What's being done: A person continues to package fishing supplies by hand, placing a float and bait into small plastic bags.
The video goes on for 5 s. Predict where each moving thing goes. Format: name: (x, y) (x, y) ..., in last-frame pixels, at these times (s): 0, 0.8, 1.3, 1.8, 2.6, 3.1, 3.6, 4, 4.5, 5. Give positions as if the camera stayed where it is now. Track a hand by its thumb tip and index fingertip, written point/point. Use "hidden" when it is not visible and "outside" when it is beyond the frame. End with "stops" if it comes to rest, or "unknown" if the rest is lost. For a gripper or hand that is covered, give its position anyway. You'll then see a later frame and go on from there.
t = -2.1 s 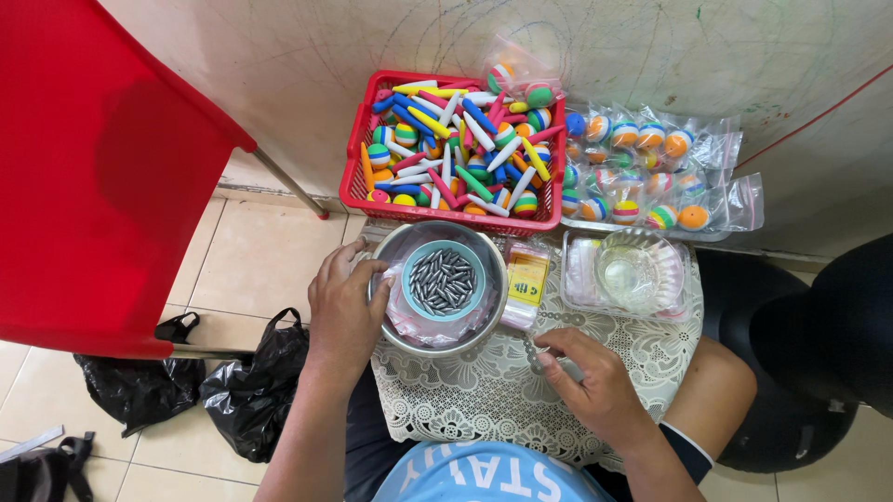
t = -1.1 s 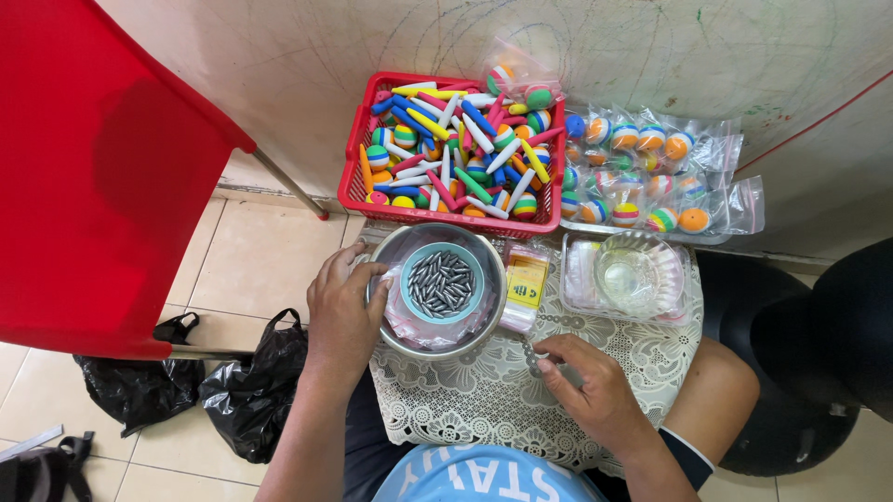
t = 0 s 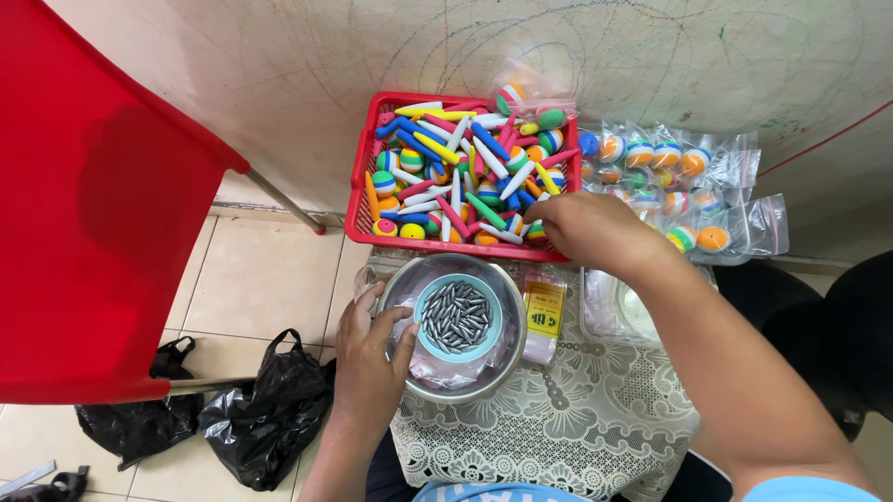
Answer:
round rainbow-striped float with pink and orange ends: (537, 231) hidden hidden (500, 293) (451, 315) stops
small fluted glass bowl: (645, 312) (645, 312) (645, 312) (645, 312) (658, 305) (676, 286) (738, 301) (749, 300) (701, 306) (655, 303)
small clear zip bag: hidden hidden hidden hidden hidden hidden hidden hidden (617, 266) (524, 362)
left hand: (413, 328)/(410, 313) (414, 330)/(410, 312) (415, 325)/(406, 313) (410, 322)/(402, 313) (473, 323)/(468, 310) (588, 293)/(593, 289) (594, 280)/(611, 257) (624, 277)/(610, 274) (587, 269)/(590, 265) (502, 354)/(508, 358)
right hand: (553, 223)/(530, 224) (552, 249)/(546, 250) (549, 226)/(533, 233) (503, 314)/(481, 278) (713, 308)/(725, 297) (711, 287)/(702, 288) (781, 305)/(769, 310) (791, 304)/(779, 309) (737, 305)/(726, 303) (691, 303)/(686, 313)

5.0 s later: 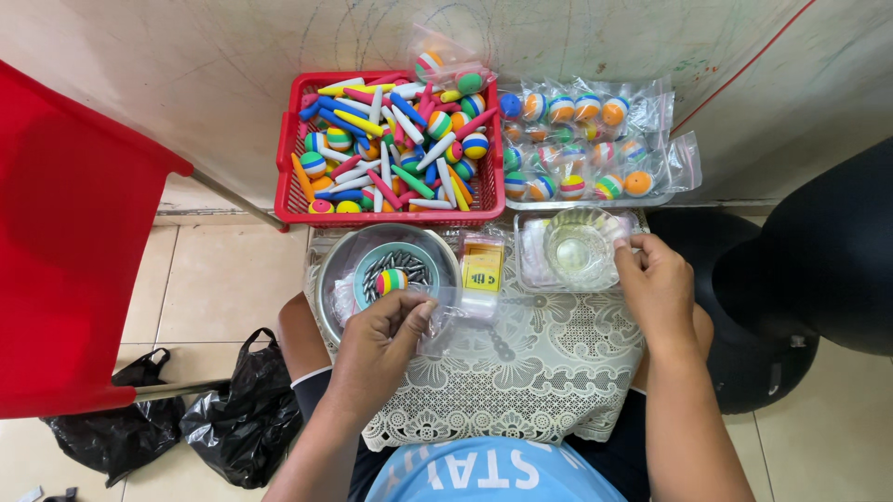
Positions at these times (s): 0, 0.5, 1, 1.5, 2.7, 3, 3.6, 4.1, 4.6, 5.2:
small clear zip bag: (453, 314) (462, 323) (450, 336) (445, 337) (362, 261) (382, 270) (423, 286) (437, 300) (440, 295) (435, 309)
left hand: (430, 308)/(439, 313) (421, 312)/(429, 319) (416, 324)/(426, 332) (411, 334)/(419, 335) (330, 286)/(330, 283) (356, 293)/(348, 304) (443, 306)/(420, 336) (446, 309)/(449, 318) (425, 309)/(411, 332) (425, 323)/(409, 359)
right hand: (621, 245)/(618, 256) (623, 253)/(622, 254) (621, 259)/(624, 257) (621, 262)/(629, 242) (557, 260)/(551, 248) (463, 286)/(450, 288) (435, 349)/(441, 317) (453, 319)/(446, 305) (449, 319)/(443, 332) (438, 351)/(439, 346)

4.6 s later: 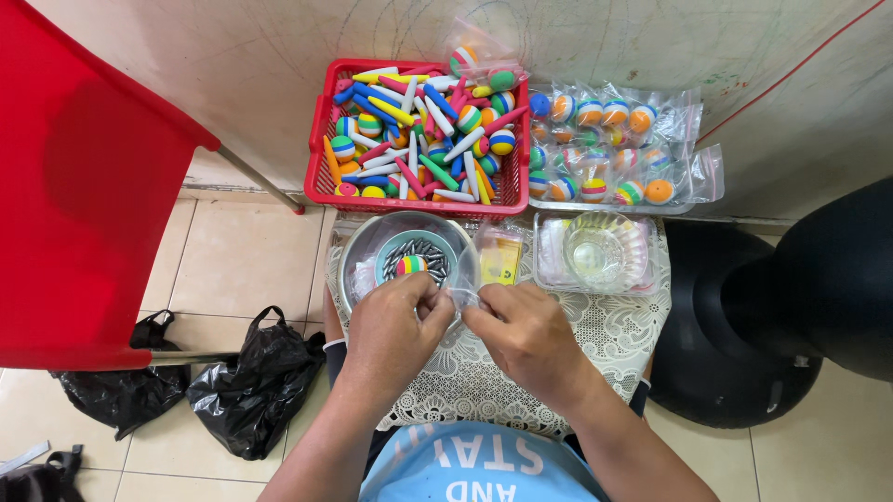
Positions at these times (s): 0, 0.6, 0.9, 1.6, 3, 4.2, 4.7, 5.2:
round rainbow-striped float with pink and orange ends: (410, 266) (410, 266) (410, 266) (409, 268) (472, 257) (455, 296) (473, 279) (474, 273)
small clear zip bag: (463, 283) (458, 296) (461, 290) (472, 271) (430, 268) (469, 271) (487, 254) (489, 247)
left hand: (447, 295)/(432, 317) (448, 309)/(429, 342) (458, 301)/(443, 333) (415, 279)/(388, 256) (456, 284)/(421, 241) (470, 296)/(464, 252) unknown
right hand: (471, 307)/(464, 319) (459, 336)/(460, 332) (473, 314)/(466, 309) (511, 299)/(499, 292) (466, 280)/(494, 240) (500, 273)/(491, 273) (512, 255)/(501, 253) (514, 251)/(501, 249)

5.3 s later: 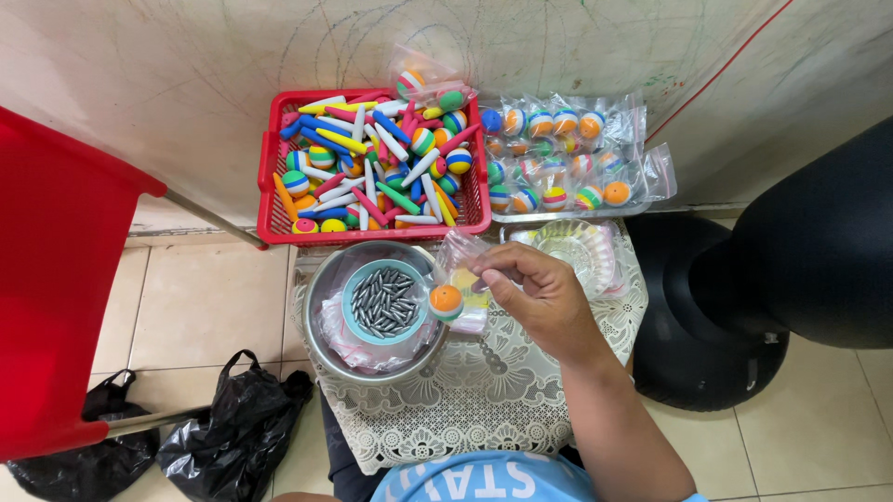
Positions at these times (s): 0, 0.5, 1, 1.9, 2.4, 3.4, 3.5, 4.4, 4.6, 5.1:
round rainbow-striped float with pink and orange ends: (445, 303) (447, 326) (446, 320) (456, 324) (461, 326) hidden hidden hidden hidden hidden
small clear zip bag: (456, 276) (458, 291) (461, 298) (467, 310) (468, 313) (476, 330) (479, 331) (462, 315) (461, 313) (460, 304)
left hand: (429, 473)/(407, 426) (464, 285)/(457, 270) (455, 280)/(458, 277) (469, 295)/(468, 303) (467, 291)/(470, 290) (475, 304)/(471, 302) (481, 307)/(474, 303) (452, 293)/(448, 298) (447, 286)/(442, 289) (443, 279)/(441, 282)
right hand: (483, 277)/(470, 274) (482, 304)/(475, 297) (476, 294)/(480, 264) (476, 304)/(474, 304) (473, 297)/(471, 291) (480, 311)/(479, 311) (480, 312)/(479, 312) (478, 336)/(474, 332) (480, 334)/(476, 331) (483, 327)/(479, 324)

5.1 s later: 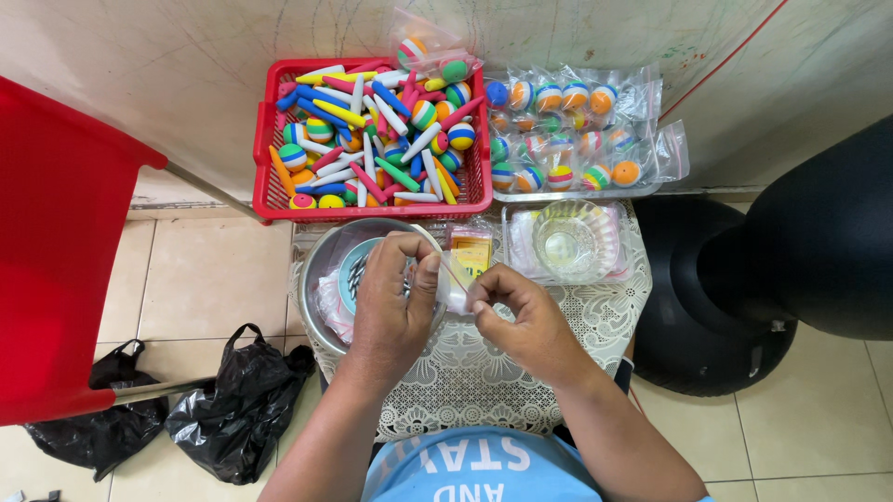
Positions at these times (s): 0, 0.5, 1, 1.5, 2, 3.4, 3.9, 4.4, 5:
round rainbow-striped float with pink and orange ends: hidden (436, 299) (591, 182) (650, 83) (630, 95) (628, 103) (625, 108) (625, 105) (633, 103)
small clear zip bag: (452, 284) (447, 282) (598, 168) (663, 60) (653, 84) (646, 99) (631, 101) (640, 95) (643, 95)
left hand: (434, 258)/(432, 261) (404, 246)/(414, 249) (366, 275)/(374, 244) (355, 303)/(363, 283) (379, 308)/(381, 291) (352, 308)/(352, 289) (355, 310)/(354, 291) (349, 313)/(349, 292) (336, 311)/(332, 291)
right hand: (477, 309)/(473, 305) (446, 321)/(440, 280) (617, 166)/(590, 166) (668, 71)/(677, 68) (642, 106)/(703, 69) (668, 80)/(658, 79) (636, 104)/(635, 100) (607, 116)/(626, 105) (616, 104)/(638, 92)

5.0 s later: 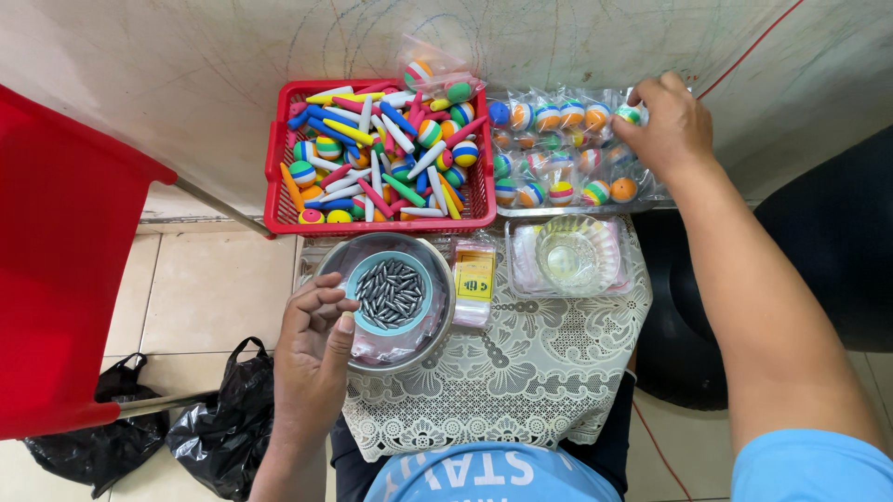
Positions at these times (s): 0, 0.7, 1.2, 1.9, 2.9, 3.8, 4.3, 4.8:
small fluted glass bowl: (578, 255) (578, 255) (578, 255) (578, 255) (578, 255) (580, 256) (592, 246) (640, 240)
small clear zip bag: (639, 110) (656, 116) stops
left hand: (346, 318)/(342, 298) (334, 313)/(327, 302) (334, 319)/(330, 312) (332, 316)/(333, 304) (344, 318)/(338, 308) (438, 312)/(434, 300) (528, 255)/(524, 245) (526, 256)/(538, 243)
right hand: (613, 118)/(634, 107) (514, 165)/(512, 160) (349, 199)/(337, 199) (278, 218)/(335, 221) (432, 343)/(402, 320) (628, 261)/(637, 258) (622, 248)/(614, 245) (672, 245)/(668, 255)

